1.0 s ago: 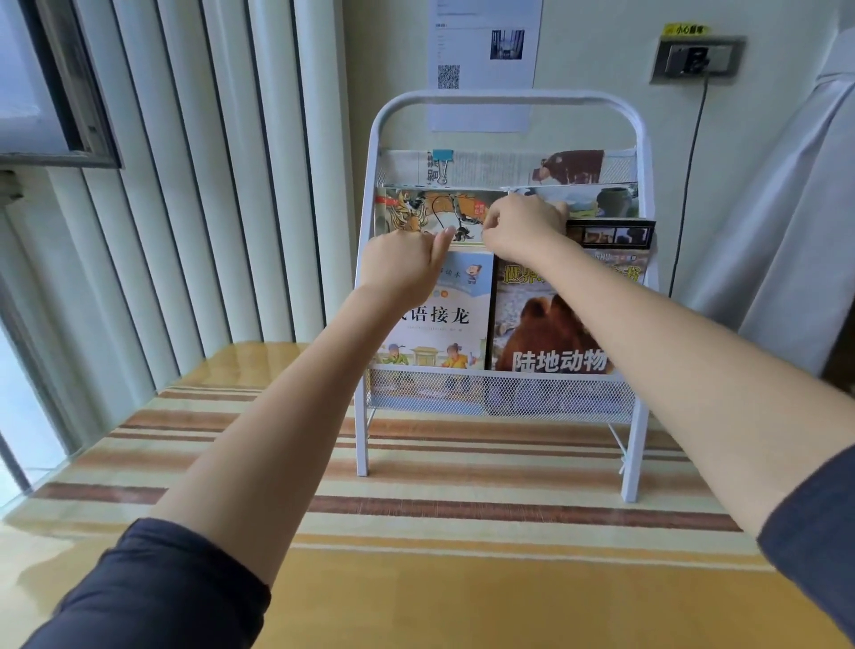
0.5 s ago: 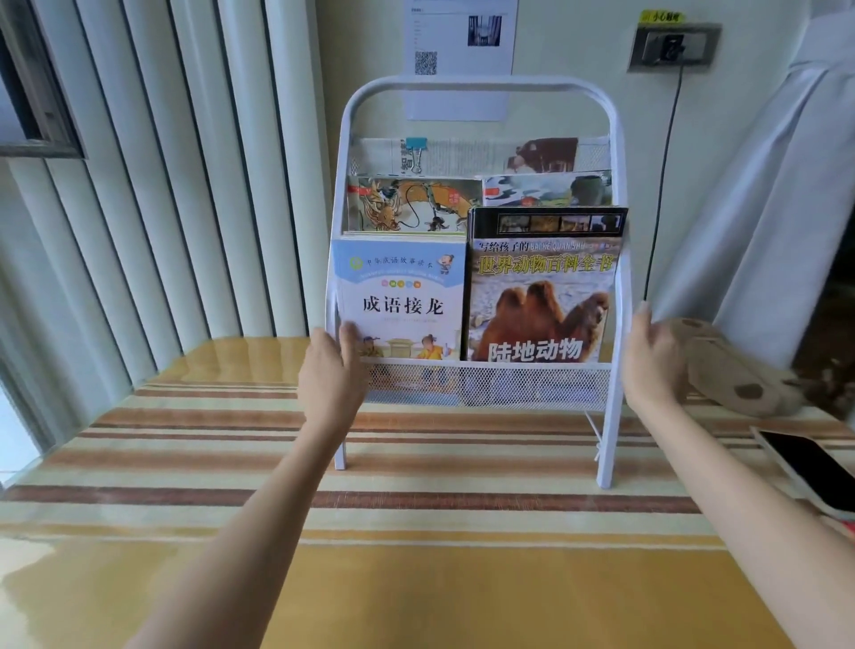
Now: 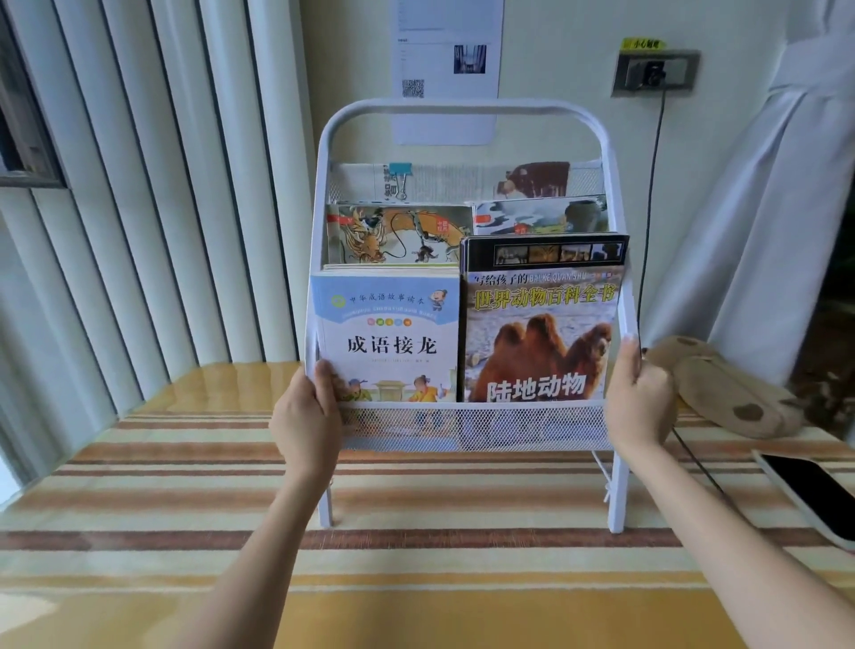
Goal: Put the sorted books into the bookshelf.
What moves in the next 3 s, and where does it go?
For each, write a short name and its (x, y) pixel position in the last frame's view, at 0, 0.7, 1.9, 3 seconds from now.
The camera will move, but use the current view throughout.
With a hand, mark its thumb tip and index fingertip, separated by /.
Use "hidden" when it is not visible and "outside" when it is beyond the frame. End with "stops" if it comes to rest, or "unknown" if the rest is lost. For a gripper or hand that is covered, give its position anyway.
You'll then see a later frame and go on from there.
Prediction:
white metal book rack: (468, 318) (472, 340) stops
left hand: (315, 364)/(321, 398) (416, 250)/(412, 247) (457, 221)/(430, 193) (455, 227)/(447, 203)
right hand: (632, 336)/(621, 394) (428, 231)/(447, 224) (695, 139)/(703, 142) (451, 205)/(468, 198)

